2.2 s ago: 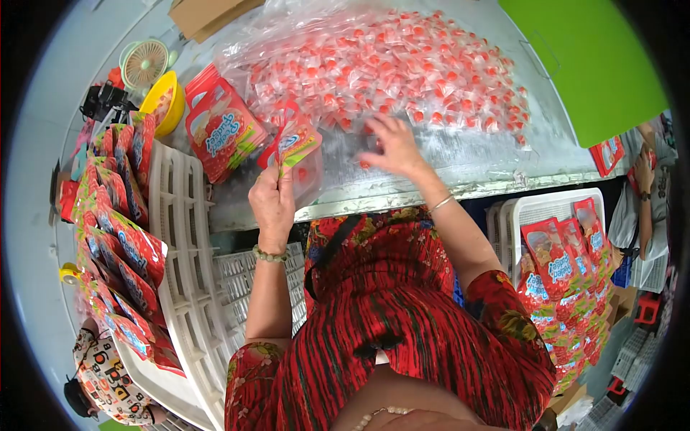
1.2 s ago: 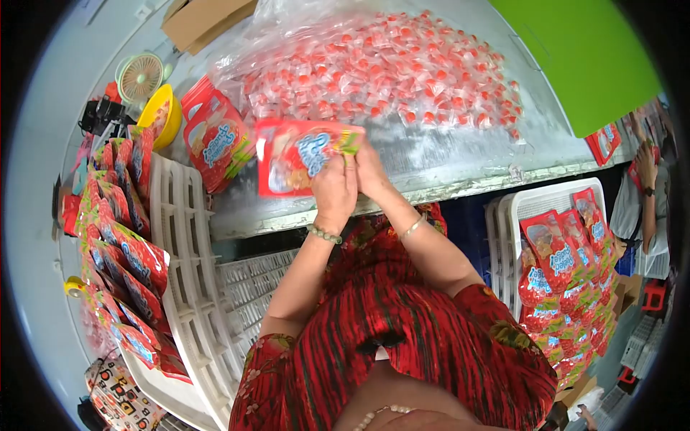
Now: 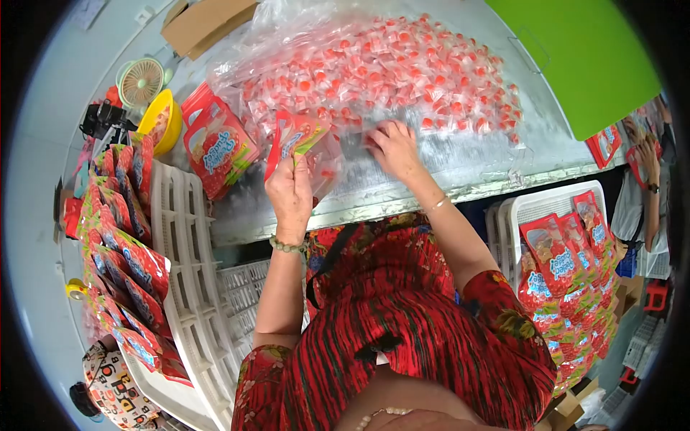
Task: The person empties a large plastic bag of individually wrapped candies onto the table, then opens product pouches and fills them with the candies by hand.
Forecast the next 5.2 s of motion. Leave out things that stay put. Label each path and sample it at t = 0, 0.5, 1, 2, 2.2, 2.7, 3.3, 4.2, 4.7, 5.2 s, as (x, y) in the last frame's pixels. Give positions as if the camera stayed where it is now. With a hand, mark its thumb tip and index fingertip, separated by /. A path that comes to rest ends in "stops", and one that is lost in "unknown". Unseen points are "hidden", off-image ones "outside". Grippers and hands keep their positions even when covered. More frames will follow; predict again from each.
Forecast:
red candy pouch: (299, 148) (294, 148) (303, 142) (343, 163) (351, 179) (320, 144) (330, 161) (338, 194) (331, 206) (188, 183)
handful of wrapped red candies: (372, 140) (367, 149) (390, 130) hidden hidden hidden hidden hidden hidden hidden
left hand: (301, 156)/(303, 169) (296, 157)/(297, 172) (301, 143)/(303, 156) (307, 132)/(328, 134) (309, 145)/(331, 144) (293, 144)/(309, 152) (304, 161)/(308, 155) (302, 193)/(294, 193) (294, 207)/(284, 198) (241, 217)/(151, 204)
right hand: (374, 148)/(372, 132) (384, 140)/(390, 119) (379, 120)/(380, 122) (347, 158)/(346, 158) (348, 169)/(346, 163) (346, 170)/(346, 156) (360, 192)/(362, 177) (371, 186)/(370, 166) (364, 181)/(374, 178) (184, 210)/(171, 172)

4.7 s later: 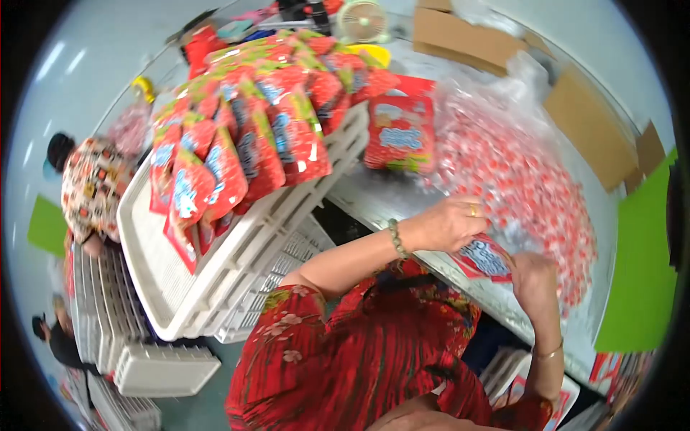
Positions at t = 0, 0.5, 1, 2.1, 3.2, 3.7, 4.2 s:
red candy pouch: (484, 259) (510, 181) (147, 192) (170, 172) hidden hidden hidden
red candy pouch: (401, 134) (401, 134) (401, 134) (402, 132) (448, 198) (440, 205) (441, 205)
left hand: (471, 238)/(480, 229) (496, 223)/(478, 156) (149, 209)/(141, 190) (397, 161)/(403, 151) (452, 235)/(444, 233) (449, 244)/(438, 241) (446, 245)/(439, 242)
right hand: (515, 263)/(520, 266) (541, 207)/(533, 176) (517, 230)/(511, 224) (485, 263)/(486, 257) (480, 253)/(485, 252) (509, 267)/(517, 254) (515, 276)/(528, 265)

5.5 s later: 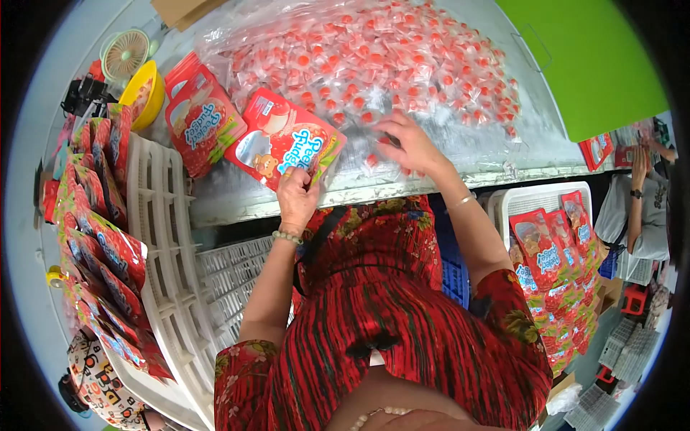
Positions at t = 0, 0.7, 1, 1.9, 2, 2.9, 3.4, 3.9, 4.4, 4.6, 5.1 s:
red candy pouch: (286, 143) (286, 142) (292, 141) (284, 153) (276, 148) (274, 137) (273, 136) (282, 130) (285, 151) (286, 148) (293, 147)
handful of wrapped red candies: (386, 153) (384, 158) (383, 139) hidden hidden hidden hidden hidden hidden hidden hidden
handful of wrapped red candies: hidden hidden hidden hidden hidden (344, 108) (346, 123) (366, 124) (343, 145) (344, 151) hidden
left hand: (315, 182)/(306, 183) (317, 180)/(306, 183) (333, 161)/(323, 164) (328, 160)/(325, 166) (317, 158)/(315, 166) (291, 165)/(287, 173) (293, 163)/(289, 173) (313, 143)/(305, 156) (327, 153)/(320, 165) stops
right hand: (378, 154)/(374, 125) (376, 165)/(375, 148) (378, 126)/(376, 128) (324, 143)/(315, 140) (311, 145)/(301, 145) (344, 115)/(341, 85) (340, 137)/(347, 115) (353, 131)/(358, 121) (325, 147)/(323, 140) (333, 146)/(333, 137) (321, 137)/(311, 134)

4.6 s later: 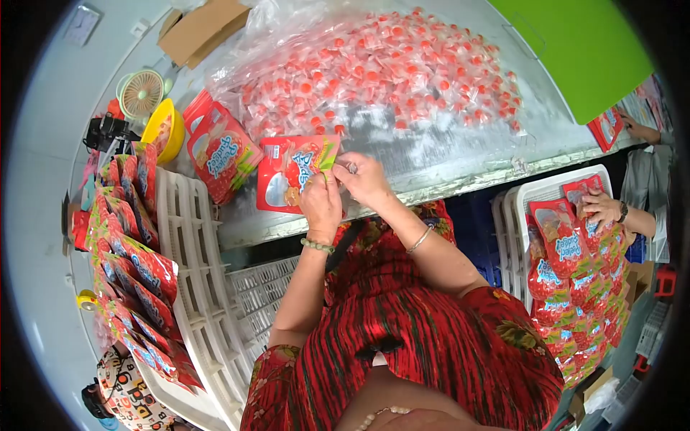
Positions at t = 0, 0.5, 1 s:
red candy pouch: (296, 171) (302, 169) (274, 154)
left hand: (332, 172)/(329, 183) (334, 176)/(332, 184) (286, 180)/(287, 192)
right hand: (338, 165)/(338, 157) (327, 158)/(317, 156) (282, 189)/(287, 189)

